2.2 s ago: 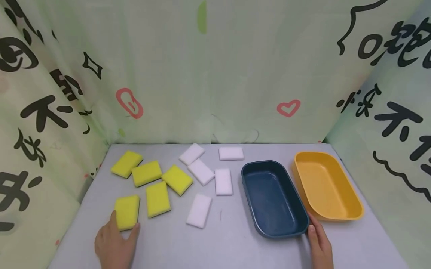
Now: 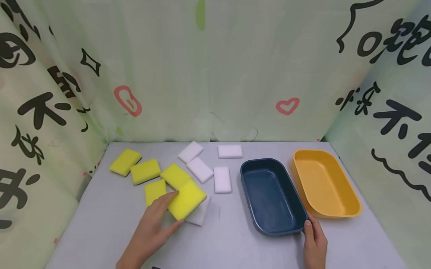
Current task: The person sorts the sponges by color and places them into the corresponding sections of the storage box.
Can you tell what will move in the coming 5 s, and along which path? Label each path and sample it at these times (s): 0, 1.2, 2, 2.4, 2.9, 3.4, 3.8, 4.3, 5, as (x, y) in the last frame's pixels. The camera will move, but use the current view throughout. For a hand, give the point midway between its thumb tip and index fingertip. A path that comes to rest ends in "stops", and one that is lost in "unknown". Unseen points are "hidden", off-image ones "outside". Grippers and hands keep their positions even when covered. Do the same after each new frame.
yellow sponge: (187, 200) (245, 202) (272, 205) (278, 208) (281, 211) (279, 213) (279, 213) (279, 214) (278, 217)
left hand: (188, 205) (242, 205) (269, 207) (276, 208) (280, 210) (279, 212) (277, 214) stops

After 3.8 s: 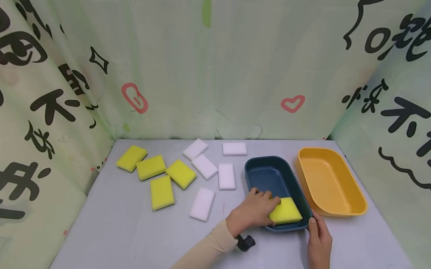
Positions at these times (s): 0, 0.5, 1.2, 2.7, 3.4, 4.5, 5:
left hand: (281, 212) (281, 213) (282, 213) (226, 187) (185, 183) (172, 188) (172, 191)

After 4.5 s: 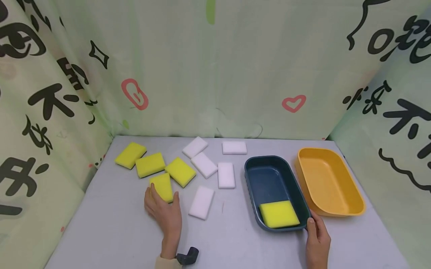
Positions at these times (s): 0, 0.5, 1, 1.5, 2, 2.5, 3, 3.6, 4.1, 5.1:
yellow sponge: (161, 189) (161, 190) (161, 191) (160, 191) (168, 188) (177, 182) (191, 181) (212, 180) (227, 181) (256, 181)
left hand: (171, 186) (171, 189) (170, 190) (167, 192) (172, 190) (179, 186) (193, 185) (212, 183) (225, 181) (252, 182)

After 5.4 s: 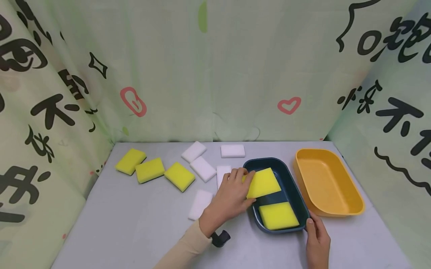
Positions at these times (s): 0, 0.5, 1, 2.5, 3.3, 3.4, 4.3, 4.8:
yellow sponge: (262, 183) (272, 186) (271, 187) (273, 194) stops
left hand: (259, 184) (270, 187) (271, 187) (275, 194) (269, 186) (266, 184) (226, 169) (206, 167)

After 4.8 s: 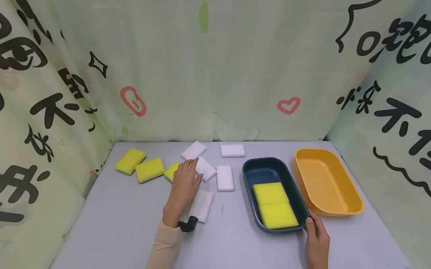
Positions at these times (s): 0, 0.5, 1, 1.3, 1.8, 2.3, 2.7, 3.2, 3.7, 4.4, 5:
yellow sponge: (173, 173) (173, 173) (180, 175) (180, 175) (179, 177) (178, 178) (177, 180) (177, 180) (181, 175) (200, 173) (221, 173)
left hand: (206, 166) (190, 168) (186, 170) (187, 170) (183, 168) (180, 168) (177, 170) (174, 171) (176, 169) (195, 165) (215, 164)

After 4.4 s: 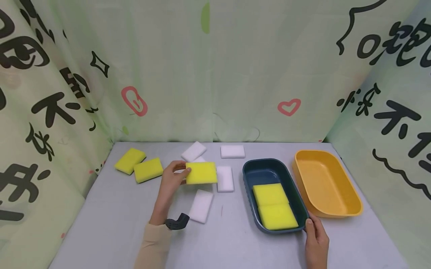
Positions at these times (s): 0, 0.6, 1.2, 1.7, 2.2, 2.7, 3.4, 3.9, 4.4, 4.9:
yellow sponge: (201, 173) (222, 173) (238, 175) (250, 173) (258, 173) (263, 172) (265, 172) (266, 174) stops
left hand: (195, 165) (215, 164) (230, 163) (241, 162) (248, 161) (254, 161) (259, 162) (261, 164) (260, 164) (266, 170)

